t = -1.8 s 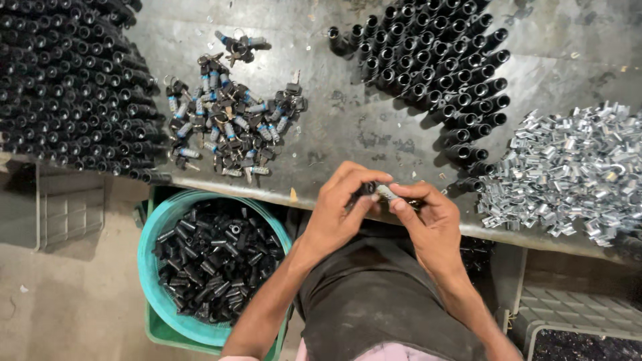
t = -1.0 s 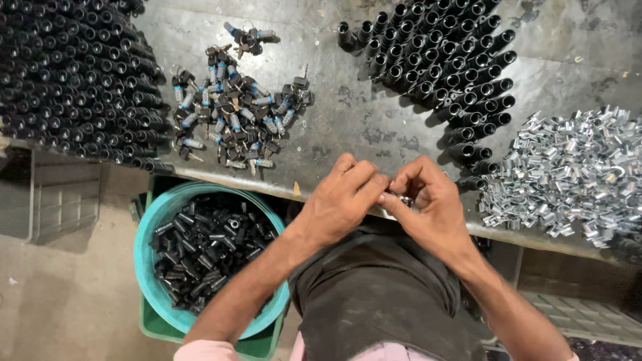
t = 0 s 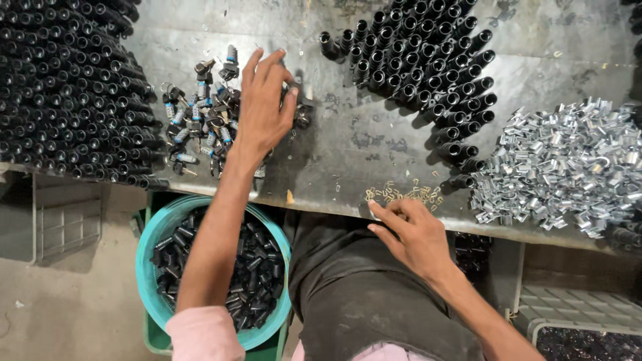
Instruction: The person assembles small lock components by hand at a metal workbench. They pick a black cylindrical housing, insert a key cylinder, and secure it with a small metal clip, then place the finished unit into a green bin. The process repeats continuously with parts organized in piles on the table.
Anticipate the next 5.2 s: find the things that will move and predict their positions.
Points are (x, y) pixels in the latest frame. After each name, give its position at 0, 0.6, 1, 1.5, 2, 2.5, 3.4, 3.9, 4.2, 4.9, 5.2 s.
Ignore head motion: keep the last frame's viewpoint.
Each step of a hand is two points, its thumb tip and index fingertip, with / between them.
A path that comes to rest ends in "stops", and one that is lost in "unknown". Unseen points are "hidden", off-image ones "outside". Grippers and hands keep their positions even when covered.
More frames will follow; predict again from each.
key cylinder with keys: (276, 121) (349, 203) (373, 208) (497, 207) (422, 194) (394, 208) hidden hidden hidden hidden hidden
black cylindrical housing: (447, 135) (447, 135) (447, 135) (447, 135) (394, 191) (377, 213) hidden hidden hidden hidden hidden
key cylinder with keys: (285, 48) (285, 48) (285, 48) (285, 48) (285, 48) (285, 48) (289, 48) (299, 116) (354, 200) (371, 201) (386, 204)
small brass clip: hidden hidden hidden hidden hidden hidden hidden (362, 209) (371, 204) (378, 205) hidden
left hand: (286, 91)/(283, 81) (341, 204)/(349, 197) (363, 215)/(368, 206) (436, 166)/(431, 151) (400, 202)/(396, 183) (369, 214)/(385, 196) (296, 74)/(289, 54) (301, 115)/(299, 106) (346, 201)/(355, 198) (363, 207)/(369, 201) (379, 210)/(378, 207)
right hand: (372, 229)/(371, 205) (377, 210)/(379, 204) (385, 212)/(394, 209) (501, 213)/(481, 202) (427, 209)/(417, 185) (388, 227)/(387, 215) (472, 274)/(471, 260) (359, 220)/(360, 209) (379, 206)/(378, 191) (382, 212)/(388, 202) (388, 206)/(376, 196)

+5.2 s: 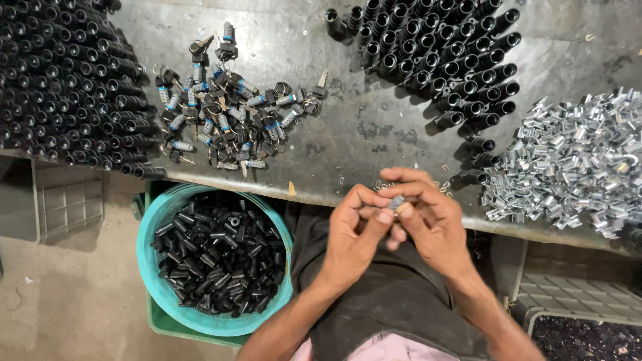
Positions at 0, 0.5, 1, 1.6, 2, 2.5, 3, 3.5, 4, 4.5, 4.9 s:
key cylinder with keys: (395, 204) (443, 191) (402, 199) hidden hidden hidden hidden hidden hidden hidden hidden
black cylindrical housing: (334, 23) (329, 38) (378, 191) hidden hidden hidden hidden hidden hidden hidden hidden
key cylinder with keys: hidden hidden hidden hidden hidden (320, 165) (363, 191) (368, 191) (448, 183) (422, 163) (387, 177)
black cylindrical housing: hidden hidden hidden hidden hidden hidden hidden hidden hidden (390, 89) (374, 176)
left hand: (387, 210)/(386, 206) (346, 35)/(337, 18) (373, 187)/(393, 174) (400, 254)/(406, 234) (284, 123)/(274, 108) (322, 170)/(330, 159) (353, 193)/(361, 189) (354, 191)/(367, 188) (389, 114)/(380, 103) (389, 99)/(382, 85) (378, 182)/(392, 166)
right hand: (397, 204)/(384, 192) (424, 185)/(416, 177) (394, 203)/(397, 188) (475, 255)/(470, 234) (368, 215)/(372, 189) (374, 209)/(371, 201) (373, 198)/(380, 191) (379, 198)/(387, 189) (448, 187)/(439, 177) (426, 170)/(414, 147) (397, 189)/(398, 172)

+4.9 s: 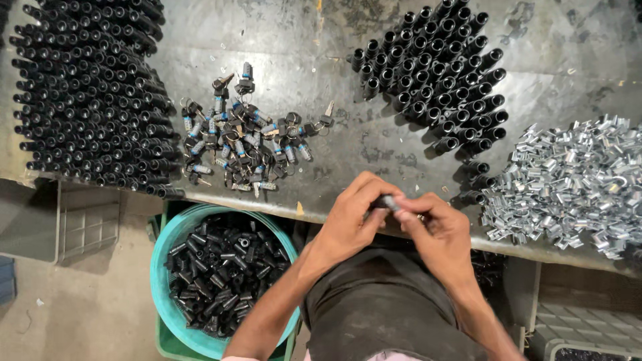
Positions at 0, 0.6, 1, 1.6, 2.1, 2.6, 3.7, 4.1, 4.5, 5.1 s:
key cylinder with keys: (392, 204) (402, 216) hidden hidden hidden hidden hidden hidden hidden hidden
black cylindrical housing: (379, 202) (389, 218) hidden hidden hidden hidden hidden hidden hidden hidden
key cylinder with keys: (309, 128) (309, 128) (311, 132) (320, 170) (378, 218) (452, 224) (400, 232) (414, 244) (434, 259) hidden
black cylindrical housing: hidden hidden hidden hidden hidden hidden (385, 231) (481, 293) (449, 273) hidden
key cylinder with keys: hidden hidden hidden hidden (309, 161) (309, 161) (309, 161) (309, 161) (309, 161) (317, 149)
small brass clip: hidden hidden hidden (369, 232) (385, 222) hidden hidden hidden hidden hidden
left hand: (383, 207)/(396, 193) (385, 223)/(407, 184) (307, 143)/(303, 129) (323, 174)/(328, 160) (368, 221)/(375, 211) (418, 201)/(411, 188) (382, 224)/(396, 212) (456, 324)/(468, 249) (435, 312)/(435, 247) (312, 158)/(314, 147)
right hand: (402, 215)/(402, 199) (391, 222)/(396, 209) (478, 295)/(471, 276) (373, 236)/(372, 225) (394, 224)/(400, 218) (461, 224)/(447, 211) (395, 232)/(404, 222) (504, 283)/(494, 274) (453, 260)/(444, 261) (387, 243)/(395, 214)

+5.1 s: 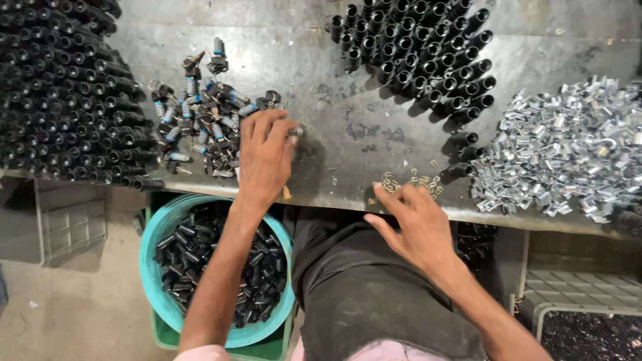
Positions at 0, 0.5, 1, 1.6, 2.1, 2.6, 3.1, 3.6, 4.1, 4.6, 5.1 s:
key cylinder with keys: (294, 131) (354, 193) (387, 200) (517, 208) (418, 205) (393, 212) hidden hidden hidden hidden hidden
black cylindrical housing: (460, 169) (460, 169) (460, 169) (465, 166) (405, 202) (382, 215) (472, 272) hidden hidden hidden hidden
key cylinder with keys: hidden (245, 108) (245, 108) (245, 108) (245, 108) (245, 108) (248, 116) (253, 125) (357, 195) (380, 199) (481, 184)
small brass clip: (377, 187) (369, 201) (394, 201) hidden hidden hidden hidden hidden hidden hidden hidden
small brass clip: hidden hidden hidden hidden hidden hidden hidden (383, 186) (390, 195) (386, 202) hidden
left hand: (290, 141)/(290, 129) (345, 198)/(353, 191) (378, 207)/(385, 201) (471, 179)/(476, 169) (398, 207)/(420, 192) (377, 230)/(393, 183) (251, 110)/(248, 95) (267, 126)/(262, 122) (354, 194)/(369, 189) (374, 209)/(378, 200) (433, 108)/(429, 98)
right hand: (375, 222)/(382, 193) (383, 208)/(387, 198) (398, 207)/(405, 201) (516, 205)/(506, 197) (418, 212)/(422, 200) (377, 209)/(378, 202) (445, 237)/(448, 255) (383, 219)/(382, 191) (397, 200)/(390, 190) (390, 202)/(402, 193) (485, 189)/(467, 184)

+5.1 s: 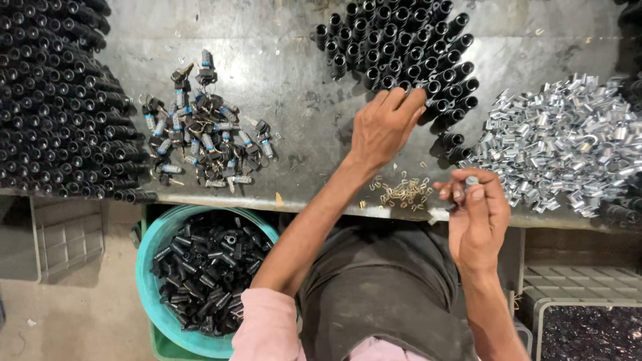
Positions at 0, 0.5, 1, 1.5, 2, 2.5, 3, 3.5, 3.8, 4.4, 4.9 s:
key cylinder with keys: (470, 183) (403, 189) (378, 204) (387, 206) (373, 212) hidden hidden hidden hidden hidden hidden
black cylindrical housing: (417, 105) (381, 193) (368, 202) (371, 210) (358, 211) (353, 225) (368, 244) hidden hidden hidden hidden
key cylinder with keys: (267, 147) (267, 147) (267, 147) (267, 147) (267, 147) (267, 147) (267, 147) (261, 137) (273, 156) (363, 206) (451, 210)
left hand: (421, 109)/(417, 99) (385, 202)/(387, 178) (367, 203)/(380, 186) (363, 207)/(381, 166) (359, 224)/(362, 173) (341, 200)/(345, 209) (366, 245)/(365, 229) (262, 149)/(269, 138) (283, 155)/(278, 147) (359, 214)/(366, 202) (418, 192)/(411, 182)
right hand: (474, 188)/(457, 183) (411, 200)/(408, 182) (385, 213)/(384, 200) (367, 209)/(381, 198) (370, 219)/(374, 206) (365, 234)/(369, 226) (370, 228)/(362, 227) (449, 263)/(442, 248) (381, 220)/(377, 207) (374, 210)/(381, 204) (459, 216)/(442, 201)

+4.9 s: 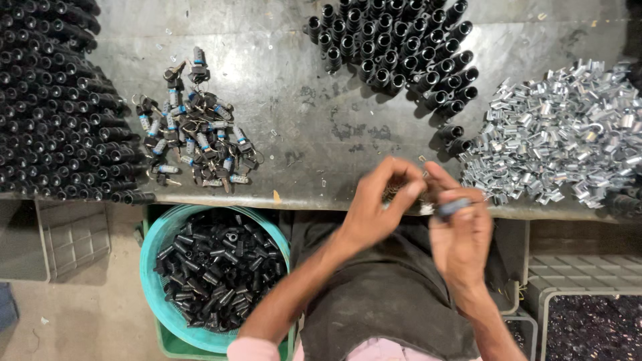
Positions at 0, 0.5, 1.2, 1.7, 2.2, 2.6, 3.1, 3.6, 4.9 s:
key cylinder with keys: (453, 208) (454, 179) (391, 208) (383, 207) hidden hidden hidden hidden hidden
black cylindrical housing: (450, 132) (418, 157) (374, 206) (374, 209) (372, 238) hidden hidden hidden hidden
key cylinder with keys: (199, 57) (199, 57) (199, 57) (199, 57) (199, 57) (203, 58) (300, 159) (370, 208) (402, 200)
black cylindrical housing: (458, 147) (458, 147) (458, 147) (458, 147) (458, 147) (458, 147) (458, 147) (458, 147) (388, 199)
small brass clip: hidden hidden hidden hidden hidden hidden (371, 183) (379, 208) hidden
left hand: (420, 189)/(413, 179) (431, 164)/(422, 145) (378, 201)/(388, 187) (365, 212)/(387, 168) (358, 248)/(370, 220) (211, 61)/(196, 52) (296, 160)/(298, 153) (361, 215)/(367, 207) (391, 204)/(411, 188)
right hand: (463, 213)/(445, 198) (459, 190)/(450, 167) (390, 205)/(410, 191) (377, 204)/(379, 191) (367, 215)/(365, 217) (483, 274)/(476, 266) (372, 216)/(369, 186) (386, 210)/(392, 204) (407, 211)/(409, 195)

